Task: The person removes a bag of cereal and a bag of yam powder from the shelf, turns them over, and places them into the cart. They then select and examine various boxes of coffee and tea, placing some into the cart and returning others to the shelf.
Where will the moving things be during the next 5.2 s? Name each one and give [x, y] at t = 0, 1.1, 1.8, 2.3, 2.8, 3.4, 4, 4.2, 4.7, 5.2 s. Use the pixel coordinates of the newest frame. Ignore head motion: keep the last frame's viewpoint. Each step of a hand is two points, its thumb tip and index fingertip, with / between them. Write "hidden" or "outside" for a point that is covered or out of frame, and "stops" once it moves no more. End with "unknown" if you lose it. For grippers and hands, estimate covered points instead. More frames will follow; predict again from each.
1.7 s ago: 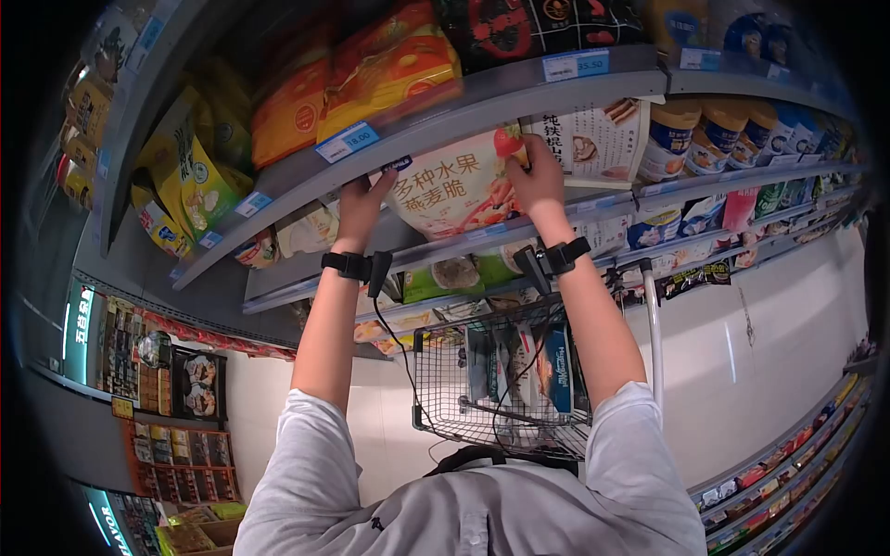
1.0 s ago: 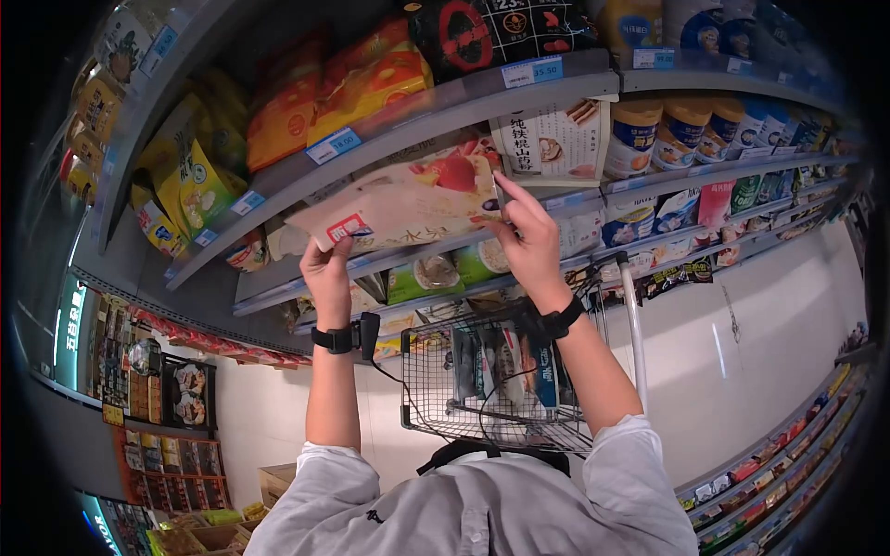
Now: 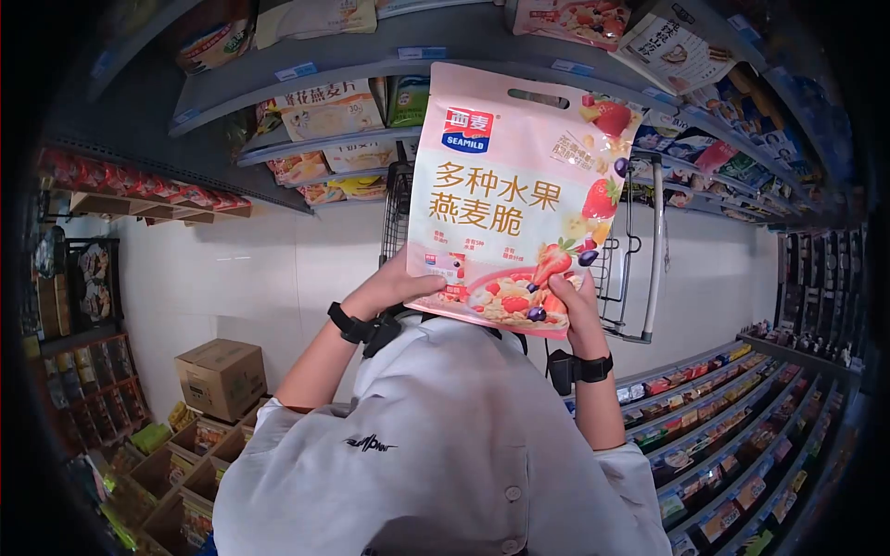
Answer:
pink fruit oat cereal bag: [515, 202] [546, 245] [559, 273] [558, 302] [535, 267] [501, 265] [524, 230] [519, 233] [527, 248] [530, 226]
left hand: [446, 282]/[445, 232] [445, 253]/[448, 227] [491, 390]/[543, 313] [472, 402]/[533, 367] [479, 362]/[511, 285] [445, 211]/[457, 210] [425, 266]/[423, 215] [414, 257]/[418, 212] unknown
right hand: [551, 277]/[557, 248] [577, 307]/[579, 267] [562, 291]/[534, 277] [572, 290]/[545, 272] [554, 291]/[526, 276] [548, 291]/[531, 282] [550, 310]/[571, 269] [562, 308]/[581, 264] [518, 307]/[538, 246] [541, 300]/[561, 252]

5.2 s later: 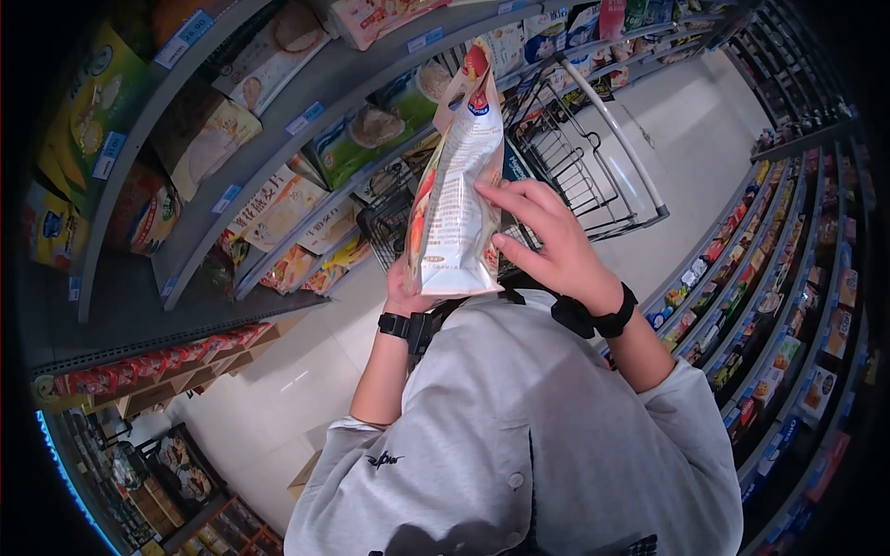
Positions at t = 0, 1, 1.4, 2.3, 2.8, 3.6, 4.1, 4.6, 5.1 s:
pink fruit oat cereal bag: [453, 188] [434, 197] [441, 211] [409, 233] stops
cream yam powder bag: hidden hidden outside outside outside outside outside outside [487, 1]
left hand: [411, 240]/[438, 223] [360, 251]/[372, 231] [350, 264]/[353, 228] [402, 264]/[388, 257] [410, 244]/[414, 244] [405, 243]/[410, 238] [359, 66]/[354, 61] outside outside
right hand: [503, 240]/[486, 189] [555, 112]/[502, 132] [589, 122]/[545, 139] [416, 224]/[418, 225] [414, 237]/[410, 232] [622, 191]/[619, 179] [594, 72]/[586, 63] outside outside

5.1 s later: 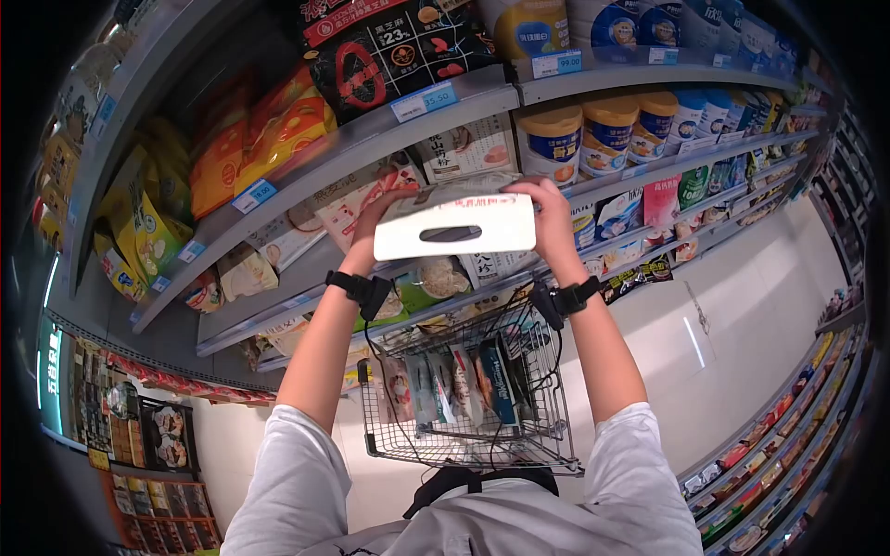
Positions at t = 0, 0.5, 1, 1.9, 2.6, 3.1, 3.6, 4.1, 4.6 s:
cream yam powder bag: [455, 220] [440, 360] [407, 418] [432, 409] [416, 408] [406, 402] [418, 412] [427, 408] [439, 440]
left hand: [416, 219]/[417, 192] [381, 358]/[382, 327] [343, 425]/[334, 400] [345, 466]/[364, 436] [321, 461]/[342, 446] [331, 470]/[339, 441] [335, 471]/[346, 446] [331, 470]/[336, 442] [341, 513]/[330, 489]
right hand: [510, 207]/[508, 189] [484, 362]/[487, 319] [419, 436]/[423, 432] [395, 493]/[416, 465] [397, 466]/[411, 443] [395, 483]/[410, 456] [405, 479]/[415, 461] [422, 475]/[439, 451] [459, 454]/[448, 436]

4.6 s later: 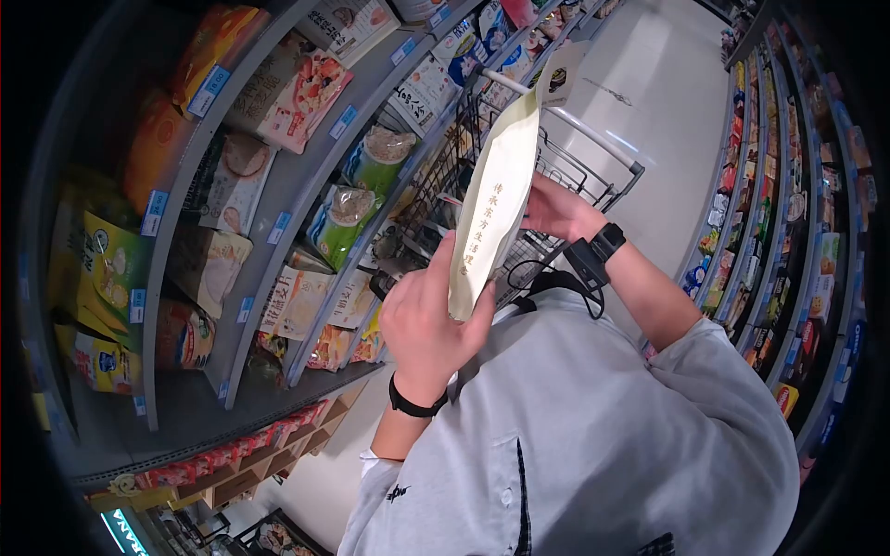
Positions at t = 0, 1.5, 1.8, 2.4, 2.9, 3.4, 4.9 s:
cream yam powder bag: [498, 197] [439, 209] [462, 250] [396, 194] [452, 252] [424, 283] [362, 309]
left hand: [486, 284]/[452, 234] [382, 279]/[392, 255] [398, 266]/[422, 259] [404, 270]/[382, 245] [438, 303]/[419, 287] [395, 344]/[379, 333] [382, 311]/[393, 312]
right hand: [526, 165]/[503, 172] [489, 186]/[499, 161] [505, 197]/[502, 191] [478, 202]/[467, 143] [559, 200]/[550, 194] [516, 222]/[489, 219] [399, 307]/[405, 303]

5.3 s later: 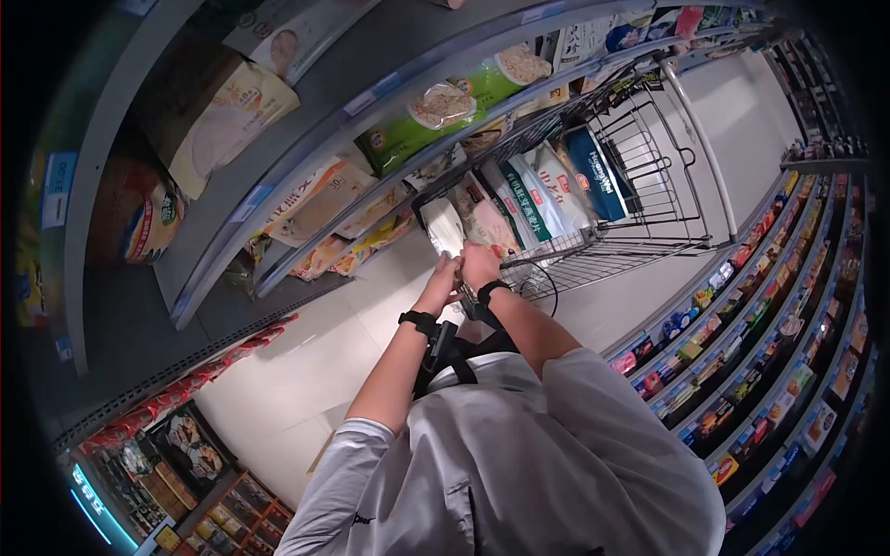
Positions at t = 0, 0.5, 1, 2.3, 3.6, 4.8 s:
cream yam powder bag: [444, 229] [450, 240] [466, 225] [453, 243] stops
pink fruit oat cereal bag: outside outside outside outside outside [669, 402]
left hand: [458, 258]/[446, 255] [451, 243]/[445, 246] [454, 246]/[448, 258] [447, 129]/[443, 128] outside [559, 406]/[572, 384]
right hand: [462, 255]/[467, 253] [506, 225]/[509, 225] [491, 244]/[488, 246] [645, 52]/[634, 52] outside [767, 388]/[806, 348]

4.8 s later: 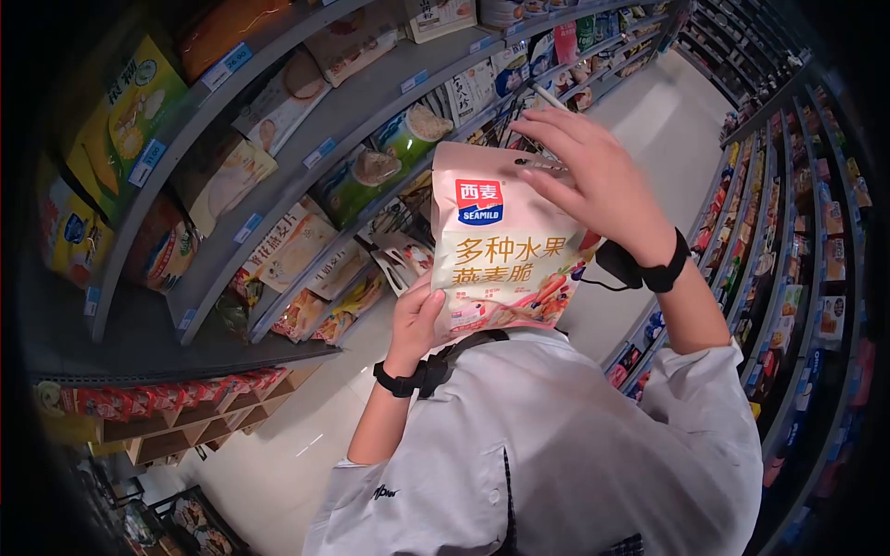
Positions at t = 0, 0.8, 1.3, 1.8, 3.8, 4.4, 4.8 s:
pink fruit oat cereal bag: [508, 243] [643, 136] [651, 161] [647, 151] [566, 151] [578, 164] [601, 144]
left hand: [440, 291]/[454, 282] [590, 188]/[586, 178] [609, 178]/[605, 177] [604, 171]/[598, 175] [549, 207]/[552, 210] [510, 208]/[517, 205] [584, 207]/[547, 189]
right hand: [536, 164]/[530, 117] [666, 69]/[655, 66] [688, 107]/[679, 109] [694, 127]/[677, 130] [657, 135]/[628, 131] [644, 133]/[631, 130] [651, 131]/[639, 126]

